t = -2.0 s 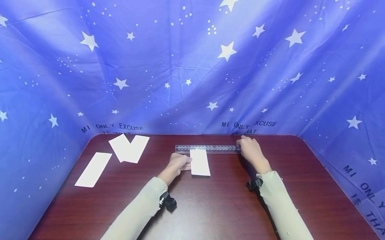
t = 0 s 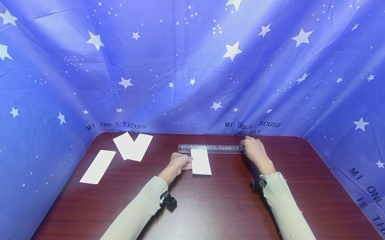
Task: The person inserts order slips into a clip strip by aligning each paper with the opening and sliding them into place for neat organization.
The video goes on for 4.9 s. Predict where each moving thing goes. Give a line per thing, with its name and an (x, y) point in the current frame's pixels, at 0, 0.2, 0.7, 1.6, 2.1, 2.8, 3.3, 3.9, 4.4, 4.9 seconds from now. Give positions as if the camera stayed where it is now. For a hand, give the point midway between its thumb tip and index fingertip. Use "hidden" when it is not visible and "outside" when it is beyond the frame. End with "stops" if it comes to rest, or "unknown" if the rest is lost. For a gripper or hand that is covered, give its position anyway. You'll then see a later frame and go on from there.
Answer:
white paper order slip: (200, 161) (200, 162) (200, 161) (199, 162) (197, 161) (198, 162) (196, 161) (194, 161) (192, 161) (190, 160)
left hand: (197, 160) (196, 160) (197, 160) (196, 160) (194, 160) (194, 160) (193, 159) (191, 159) (189, 159) (187, 158)

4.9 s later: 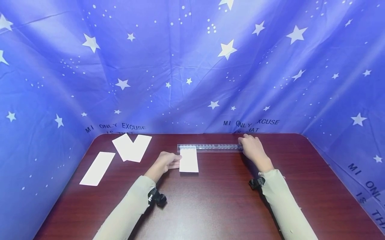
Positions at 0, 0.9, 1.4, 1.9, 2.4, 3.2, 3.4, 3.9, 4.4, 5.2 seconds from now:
left hand: (186, 158) (186, 159) (185, 159) (185, 159) (185, 158) (170, 151) (155, 143) (136, 137) (136, 145) (138, 146)

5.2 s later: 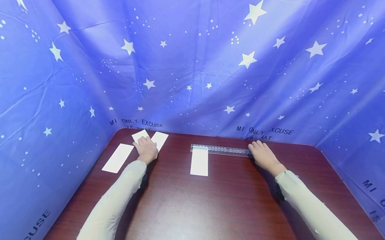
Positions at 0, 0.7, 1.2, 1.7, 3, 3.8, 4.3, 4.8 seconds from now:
white paper order slip: (157, 143) (157, 143) (157, 143) (155, 142) (171, 147) (219, 168) (244, 172) (250, 169)
left hand: (155, 142) (155, 141) (156, 141) (156, 141) (168, 148) (217, 166) (242, 170) (249, 168)

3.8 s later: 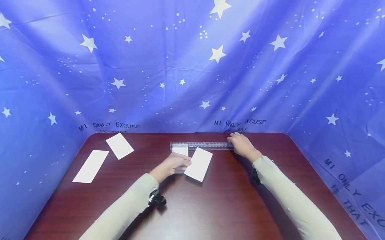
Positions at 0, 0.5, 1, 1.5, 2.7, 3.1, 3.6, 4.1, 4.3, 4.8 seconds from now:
white paper order slip: (199, 164) (223, 165) (228, 162) (231, 159) stops
left hand: (196, 163) (221, 164) (227, 161) (227, 157) (229, 156) (231, 156) (228, 156) (227, 156) stops

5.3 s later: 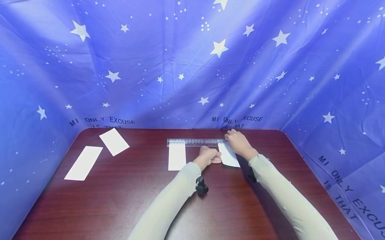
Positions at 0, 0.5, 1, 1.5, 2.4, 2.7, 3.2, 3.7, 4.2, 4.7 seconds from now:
white paper order slip: (229, 154) (228, 155) (228, 154) (227, 154) (225, 154) (225, 155) (224, 155) (223, 154) stops

